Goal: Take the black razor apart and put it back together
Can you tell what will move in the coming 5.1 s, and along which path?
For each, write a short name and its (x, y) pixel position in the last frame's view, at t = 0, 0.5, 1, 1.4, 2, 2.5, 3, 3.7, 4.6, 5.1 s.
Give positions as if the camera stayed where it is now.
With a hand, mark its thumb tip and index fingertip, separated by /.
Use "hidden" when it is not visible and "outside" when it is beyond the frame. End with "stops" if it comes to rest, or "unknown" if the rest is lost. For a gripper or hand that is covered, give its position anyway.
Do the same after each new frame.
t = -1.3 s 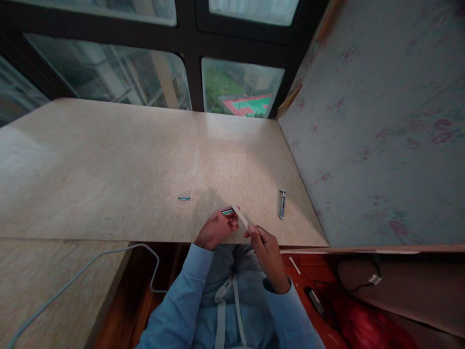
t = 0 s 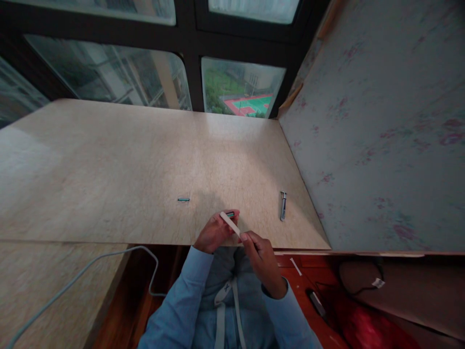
white toothbrush: (238, 231) (238, 231) (242, 229) (245, 224) (244, 222) (245, 226) (255, 222) (254, 217) (253, 212) (246, 213)
black and green razor cartridge: (230, 214) (230, 214) (226, 215) (227, 212) (227, 209) (228, 216) (237, 217) (238, 218) (244, 219) (242, 223)
left hand: (222, 216)/(234, 213) (221, 216)/(234, 215) (223, 213)/(234, 211) (222, 213)/(235, 209) (223, 209)/(234, 206) (224, 215)/(234, 213) (242, 223)/(236, 209) (240, 225)/(235, 211) (233, 215)/(247, 224) (237, 216)/(246, 229)
right hand: (244, 234)/(237, 245) (245, 233)/(239, 246) (248, 232)/(241, 242) (251, 230)/(243, 238) (250, 229)/(243, 237) (251, 230)/(243, 239) (254, 230)/(249, 231) (246, 223)/(242, 223) stops

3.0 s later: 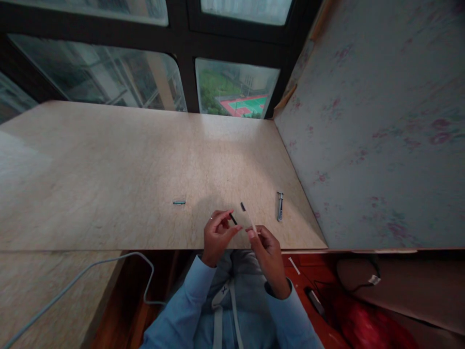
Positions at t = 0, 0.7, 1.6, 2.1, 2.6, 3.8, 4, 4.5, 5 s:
white toothbrush: (252, 224) (250, 219) (249, 214) (243, 216) (248, 217) (250, 218) (251, 219) (247, 224) (242, 223)
black and green razor cartridge: (233, 219) (235, 220) (241, 221) (239, 226) (230, 203) (232, 205) (233, 204) (232, 203) (237, 205)
left hand: (239, 226)/(233, 211) (237, 227)/(231, 214) (229, 217)/(244, 226) (234, 218)/(243, 232) (223, 200)/(237, 204) (229, 202)/(241, 204) (228, 201)/(240, 204) (227, 200)/(239, 202) (230, 201)/(243, 207)
right hand: (251, 232)/(246, 233) (242, 225)/(239, 225) (246, 222)/(242, 227) (244, 223)/(240, 228) (251, 225)/(242, 224) (250, 226)/(247, 234) (252, 226)/(248, 234) (248, 232)/(247, 242) (242, 230)/(236, 232)

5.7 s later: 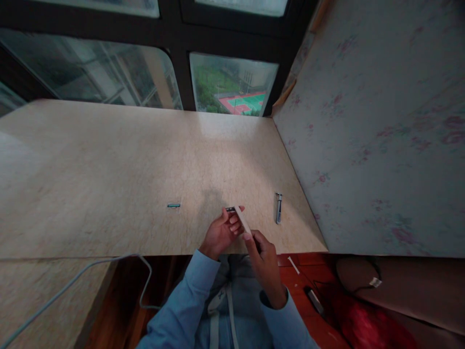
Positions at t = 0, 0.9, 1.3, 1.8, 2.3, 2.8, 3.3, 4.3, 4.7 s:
white toothbrush: (246, 226) (247, 225) (249, 225) (245, 224) (247, 224) (250, 223) (255, 223) (291, 232) (302, 235)
left hand: (228, 205)/(240, 209) (229, 206)/(240, 210) (230, 207)/(240, 211) (232, 208)/(243, 212) (232, 208)/(243, 211) (231, 207)/(239, 216) (229, 206)/(242, 211) (289, 218)/(289, 204) (312, 220)/(305, 219)
right hand: (246, 235)/(242, 242) (247, 234)/(243, 240) (249, 233)/(245, 240) (245, 234)/(240, 237) (248, 233)/(244, 239) (250, 232)/(248, 242) (257, 232)/(253, 241) (293, 248)/(281, 248) (301, 244)/(290, 246)

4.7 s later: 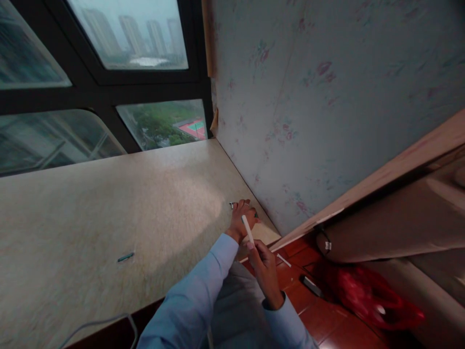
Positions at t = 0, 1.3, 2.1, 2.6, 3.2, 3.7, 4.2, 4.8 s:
white toothbrush: (250, 236) (248, 234) (217, 230) (207, 231) (238, 214) (245, 214) (244, 216) (244, 219)
black and green razor cartridge: (126, 257) (126, 257) (126, 259) (126, 260) (138, 255) (143, 254) (144, 255) (152, 254)
black and silver razor handle: (233, 207) (234, 219) stops
clear plastic blade cover: (126, 259) (126, 259) (126, 261) (126, 262) (138, 256) (142, 256) (143, 256) (151, 256)
left hand: (263, 217)/(258, 218) (236, 224)/(241, 221) (155, 244)/(147, 229) (133, 264)/(127, 249) (145, 257)/(137, 245) (149, 256)/(142, 245) (150, 256)/(143, 246) (160, 259)/(152, 244)
right hand: (249, 244)/(244, 249) (248, 243)/(244, 249) (218, 238)/(221, 246) (207, 237)/(211, 244) (241, 223)/(239, 217) (246, 219)/(244, 218) (244, 219)/(246, 221) (240, 220)/(241, 219)

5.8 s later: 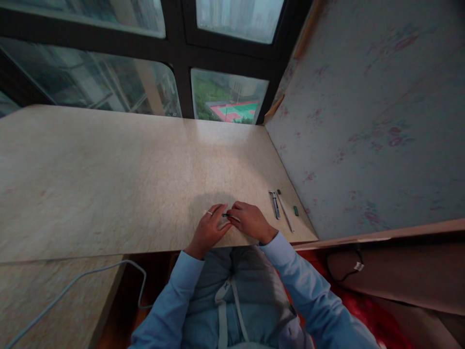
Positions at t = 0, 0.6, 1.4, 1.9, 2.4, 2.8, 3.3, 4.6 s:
black and green razor cartridge: (227, 214) (241, 214) (277, 221) (283, 216) (289, 219) (295, 221) (292, 215) (258, 220)
black and silver razor handle: (275, 205) (275, 205) (275, 205) (275, 205) (277, 200) (286, 203) (257, 210) (240, 215)
clear plastic blade cover: (224, 217) (234, 216) (266, 208) hidden hidden hidden (265, 207) (265, 207)
left hand: (230, 222)/(228, 205) (241, 221)/(236, 203) (268, 209)/(265, 196) (270, 199)/(266, 197) (279, 199)/(270, 197) (288, 197)/(282, 202) (261, 207)/(258, 210) (255, 217)/(251, 219)
right hand: (229, 219)/(227, 218) (244, 217)/(241, 217) (283, 225)/(276, 222) (286, 218)/(282, 218) (294, 222)/(288, 221) (299, 225)/(294, 223) (295, 218)/(292, 220) (264, 225)/(259, 216)

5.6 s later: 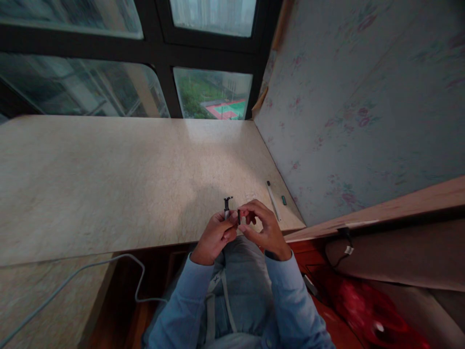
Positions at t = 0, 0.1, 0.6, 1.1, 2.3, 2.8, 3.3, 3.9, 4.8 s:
black and green razor cartridge: (239, 217) (242, 215) (247, 196) (232, 200) (236, 203) (237, 203) (237, 204) (237, 205) (244, 205)
black and silver razor handle: (227, 210) (227, 209) (221, 214) (217, 213) (228, 209) (229, 210) (230, 209) (231, 210) (236, 208)
left hand: (238, 214)/(238, 220) (234, 211)/(239, 217) (218, 203)/(226, 228) (216, 204)/(218, 232) (225, 208)/(227, 229) (227, 208)/(228, 229) (227, 210)/(229, 230) (229, 212)/(237, 226) (233, 209)/(240, 223)
right hand: (240, 226)/(237, 211) (242, 222)/(241, 210) (251, 199)/(244, 192) (234, 206)/(230, 196) (241, 212)/(232, 198) (241, 211)/(233, 198) (241, 211)/(233, 199) (240, 214)/(233, 201) (245, 212)/(241, 199)

